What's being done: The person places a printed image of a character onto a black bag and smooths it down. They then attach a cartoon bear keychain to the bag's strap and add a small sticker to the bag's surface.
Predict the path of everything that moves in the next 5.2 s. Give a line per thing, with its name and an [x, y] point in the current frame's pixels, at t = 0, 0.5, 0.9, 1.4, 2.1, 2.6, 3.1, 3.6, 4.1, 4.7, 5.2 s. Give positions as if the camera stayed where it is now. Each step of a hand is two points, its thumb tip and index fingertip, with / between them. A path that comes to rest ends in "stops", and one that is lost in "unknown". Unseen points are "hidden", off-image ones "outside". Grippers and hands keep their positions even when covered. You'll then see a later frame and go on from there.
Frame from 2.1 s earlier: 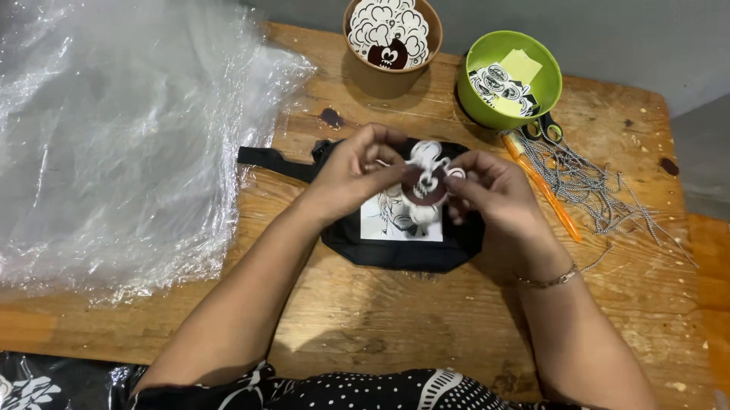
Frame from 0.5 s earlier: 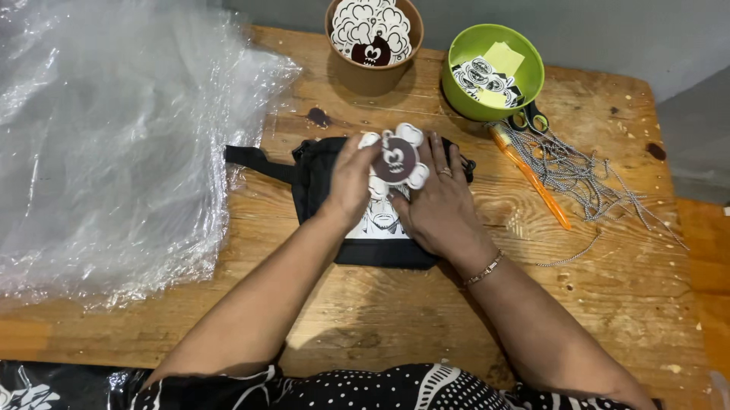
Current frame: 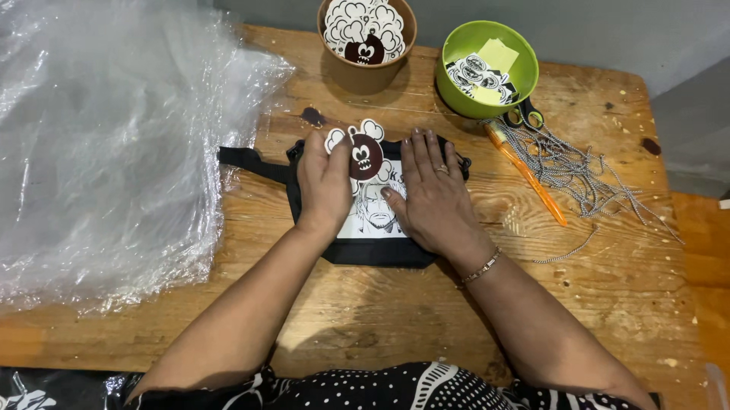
brown skull-and-crossbones charm: [362, 157] [372, 166] [373, 170] [383, 177] [384, 186] [383, 184] [385, 185] [389, 189] [392, 192] [392, 198] [393, 200]
short silver ball chain: hidden hidden hidden hidden hidden hidden hidden [415, 155] [407, 165] [414, 167] [401, 176]
left hand: [346, 138]/[341, 152] [361, 147]/[360, 156] [363, 151]/[360, 157] [369, 164]/[363, 149] [376, 159]/[378, 160] [373, 161]/[377, 160] [377, 158]/[377, 162] [383, 167]/[389, 157] [395, 177]/[399, 167] [384, 161]/[388, 174] [384, 170]/[387, 176]
right hand: [381, 191]/[404, 144] [369, 209]/[396, 158] [368, 216]/[397, 162] [401, 176]/[401, 170] [392, 181]/[402, 178] [526, 142]/[529, 138] [541, 131]/[539, 134] [440, 170]/[436, 155] [415, 166]/[413, 163] [436, 165]/[435, 162] [407, 181]/[408, 171]

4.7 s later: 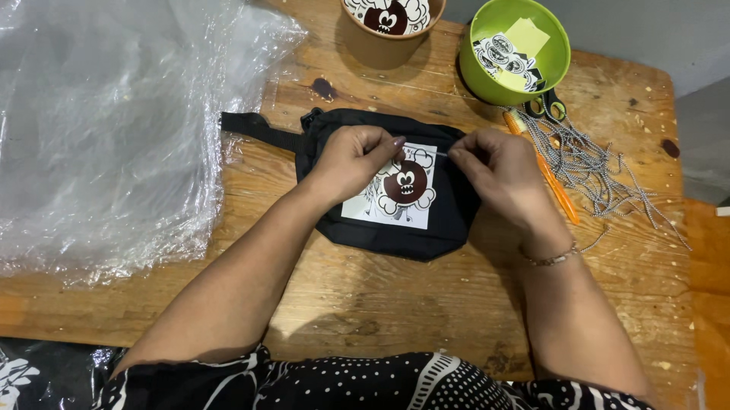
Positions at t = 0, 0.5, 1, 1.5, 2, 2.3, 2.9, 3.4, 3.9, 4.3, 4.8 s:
brown skull-and-crossbones charm: [405, 182] [406, 185] [398, 183] [407, 177] [407, 172] [410, 172] [415, 176] [414, 180] [413, 191] [412, 199] [415, 203]
short silver ball chain: [431, 151] [417, 160] [422, 145] [417, 157] [414, 158] [418, 157] [424, 155] [424, 152] [414, 164] [409, 174] [411, 174]
left hand: [401, 143]/[403, 157] [398, 152]/[401, 159] [397, 162]/[403, 144] [406, 160]/[411, 142] [409, 158]/[415, 141] [411, 163]/[419, 147] [417, 162]/[427, 146] [419, 160]/[428, 144] [406, 153]/[413, 150] [405, 167]/[408, 166] [406, 178]/[412, 172]
right hand: [454, 150]/[453, 148] [422, 166]/[425, 155] [437, 149]/[434, 148] [427, 160]/[420, 147] [423, 158]/[418, 150] [425, 159]/[422, 154] [432, 157]/[430, 156] [432, 156]/[427, 150] [418, 163]/[413, 155] [413, 170]/[410, 165] [415, 181]/[413, 171]

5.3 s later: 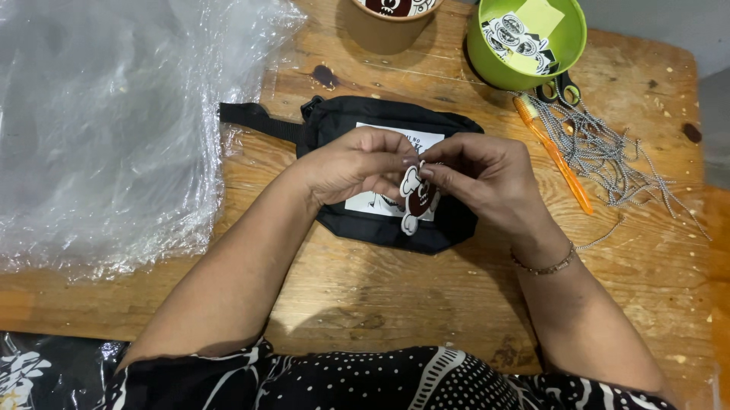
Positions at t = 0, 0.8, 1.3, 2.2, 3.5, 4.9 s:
brown skull-and-crossbones charm: [420, 195] [407, 184] [410, 195] [420, 194] [423, 205] [425, 207]
black bag with character print: [392, 178] [392, 178] [392, 178] [392, 178] [407, 184] [410, 188]
short silver ball chain: [417, 164] [438, 176] [428, 159] [425, 144] hidden hidden
left hand: [412, 161]/[420, 164] [405, 131]/[402, 135] [409, 139]/[407, 140] [420, 139]/[418, 140] [386, 121]/[379, 124] [443, 116]/[448, 119]
right hand: [416, 177]/[412, 162] [444, 171]/[423, 166] [455, 140]/[450, 139] [433, 145]/[428, 135] [417, 156]/[416, 155] [417, 158]/[417, 158]

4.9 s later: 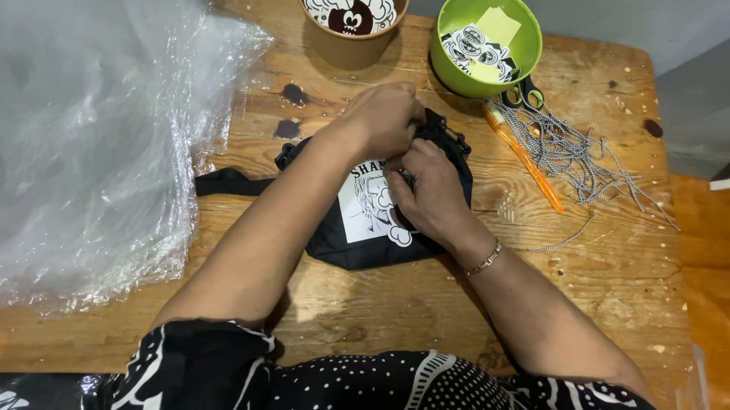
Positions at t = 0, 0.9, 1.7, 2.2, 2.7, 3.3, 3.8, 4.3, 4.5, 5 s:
brown skull-and-crossbones charm: [399, 216] [409, 218] [414, 209] [420, 201] [429, 195] [431, 197] stops
black bag with character print: [382, 199] [383, 200] [383, 206] [383, 205] [388, 203] [392, 206] stops
short silver ball chain: hidden hidden [417, 159] [428, 152] [436, 157] [435, 158] [434, 157] [438, 162] stops
left hand: [411, 127]/[417, 129] [415, 123]/[411, 128] [426, 137]/[417, 138] [430, 137]/[421, 139] [420, 137]/[429, 133] [420, 138]/[430, 135] [420, 139]/[432, 138] [421, 143]/[434, 129] stops
right hand: [388, 170]/[388, 170] [391, 175]/[392, 175] [410, 149]/[413, 148] [434, 134]/[436, 131] [436, 126]/[434, 126] [432, 136]/[433, 135] [437, 141]/[433, 140] [437, 142]/[432, 135] [438, 144]/[433, 138] [439, 146]/[437, 142]

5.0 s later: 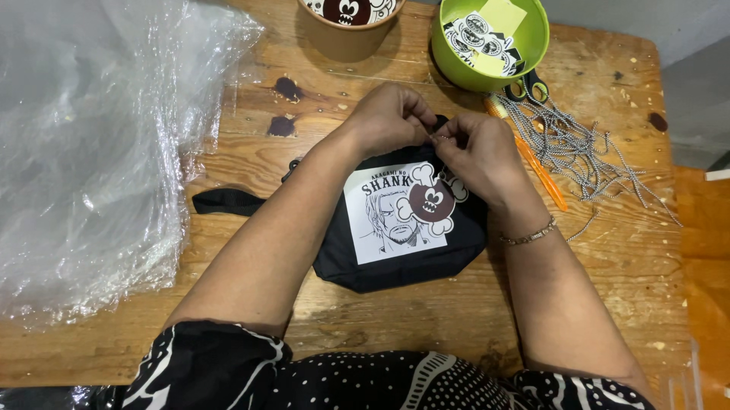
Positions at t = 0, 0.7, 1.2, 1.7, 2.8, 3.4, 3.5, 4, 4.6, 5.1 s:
left hand: [424, 138]/[436, 124] [425, 141]/[437, 129] [433, 138]/[443, 130] [428, 138]/[442, 130] [430, 135]/[426, 116] [429, 148]/[432, 123] [429, 148]/[430, 120] [433, 154]/[429, 116] [426, 145]/[424, 117] [428, 125]/[428, 111]
right hand: [440, 144]/[439, 138] [443, 144]/[444, 140] [447, 150]/[451, 146] [446, 149]/[447, 147] [437, 141]/[435, 135] stops

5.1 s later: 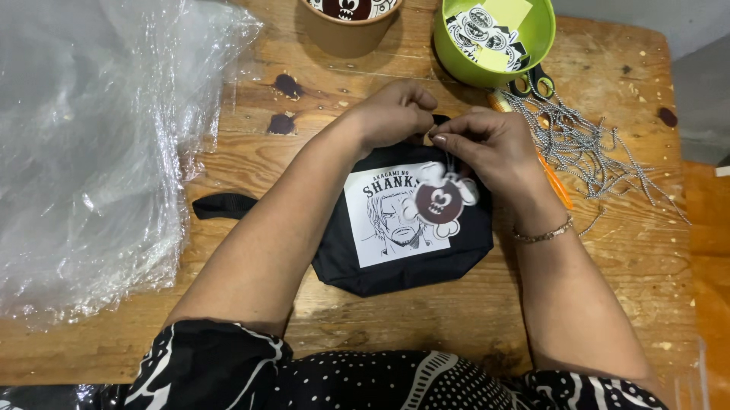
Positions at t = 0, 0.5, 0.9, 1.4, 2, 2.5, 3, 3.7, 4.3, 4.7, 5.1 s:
short silver ball chain: [449, 161] [442, 152] [441, 156] [445, 148] [457, 146] [450, 147] [441, 139] [444, 145] [444, 131] [445, 141] [449, 146]
left hand: [430, 121]/[431, 106] [431, 130]/[445, 109] [434, 137]/[434, 106] [451, 153]/[446, 133] [448, 141]/[444, 145] [451, 137]/[443, 139] [449, 134]/[434, 135] [453, 130]/[437, 134] [454, 132]/[438, 131] [448, 127]/[438, 131] [443, 121]/[433, 121]
right hand: [433, 142]/[436, 133] [432, 142]/[435, 123] [440, 143]/[439, 139] [444, 126]/[447, 121] [455, 112]/[458, 101] [450, 107]/[455, 97] [448, 170]/[452, 153] [451, 203]/[456, 151] [442, 144]/[442, 126] [445, 137]/[444, 132] [454, 120]/[457, 130]

